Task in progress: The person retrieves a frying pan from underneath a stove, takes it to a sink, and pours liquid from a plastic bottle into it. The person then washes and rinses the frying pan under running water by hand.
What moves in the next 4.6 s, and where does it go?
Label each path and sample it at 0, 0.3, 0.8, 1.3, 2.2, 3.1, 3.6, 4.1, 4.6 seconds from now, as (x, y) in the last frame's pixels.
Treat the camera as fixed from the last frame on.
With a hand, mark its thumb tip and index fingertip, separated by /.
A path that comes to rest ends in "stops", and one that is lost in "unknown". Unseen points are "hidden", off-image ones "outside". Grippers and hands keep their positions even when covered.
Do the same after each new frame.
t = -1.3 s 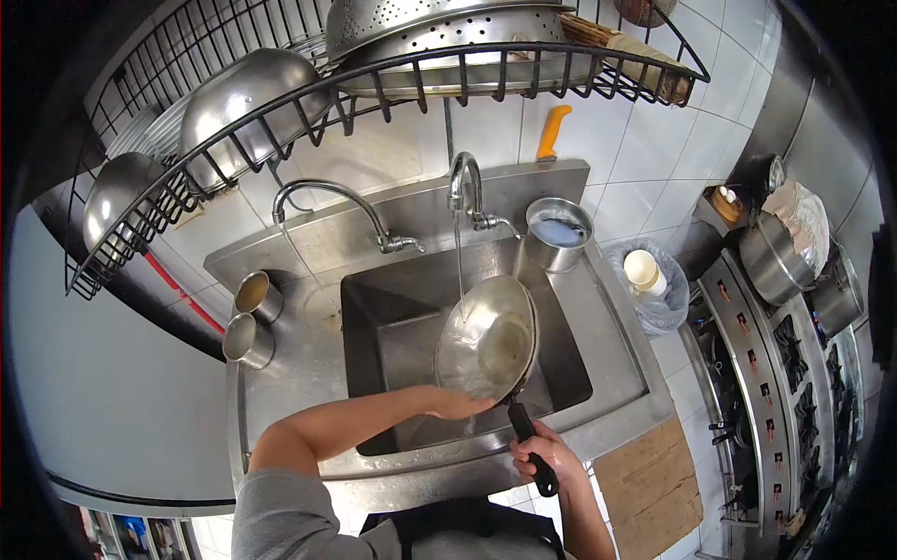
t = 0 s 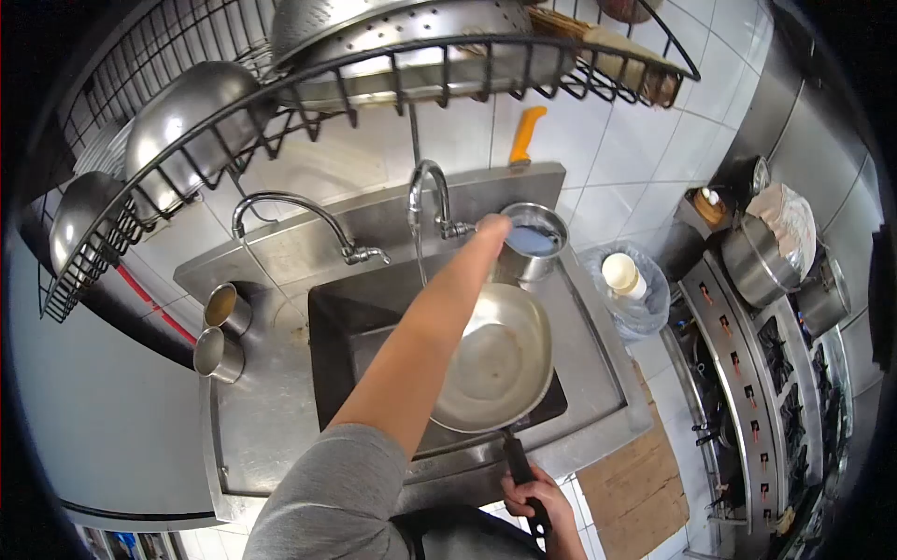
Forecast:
steel frying pan with black handle: (489, 360) (455, 352) (525, 334) (457, 350) (458, 352) (463, 352) (466, 351) (462, 351) (502, 344)
left hand: (501, 222)/(503, 225) (496, 214)/(499, 219) (488, 209)/(485, 210) (496, 212)/(494, 216) (501, 219)/(484, 222) (492, 220)/(476, 225) (479, 225)/(469, 230) (486, 193)/(477, 196) (369, 275)/(387, 282)
right hand: (520, 493)/(512, 474) (499, 474)/(487, 457) (541, 487)/(545, 466) (495, 475)/(485, 458) (496, 479)/(484, 460) (498, 479)/(489, 460) (499, 480)/(491, 460) (498, 479)/(490, 459) (556, 493)/(541, 470)

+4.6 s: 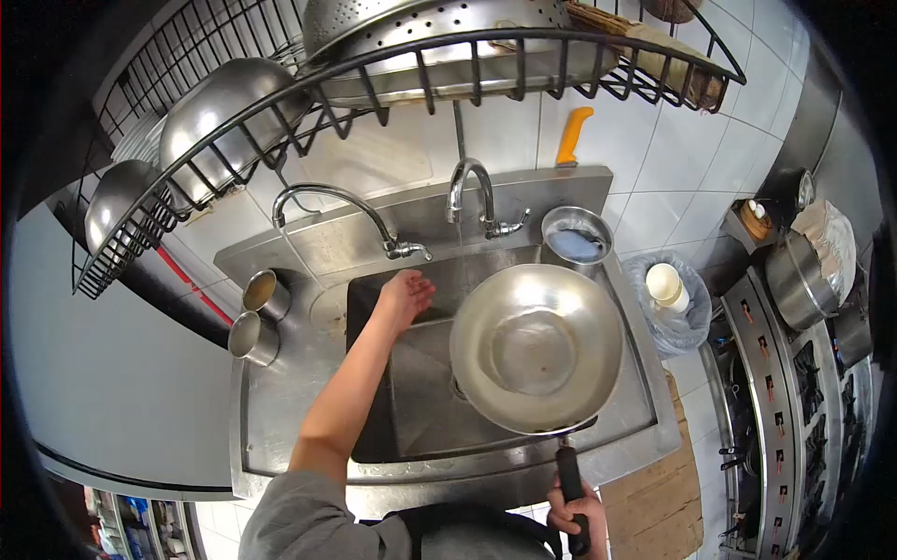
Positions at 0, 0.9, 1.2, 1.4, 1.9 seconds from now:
steel frying pan with black handle: (535, 350) (633, 453) (660, 503) (709, 528) (787, 530)
left hand: (409, 271)/(427, 279) (470, 379)/(480, 370) (513, 327)/(509, 308) (542, 249)/(540, 218) (551, 223)/(545, 202)
right hand: (571, 508)/(560, 483) outside outside outside outside

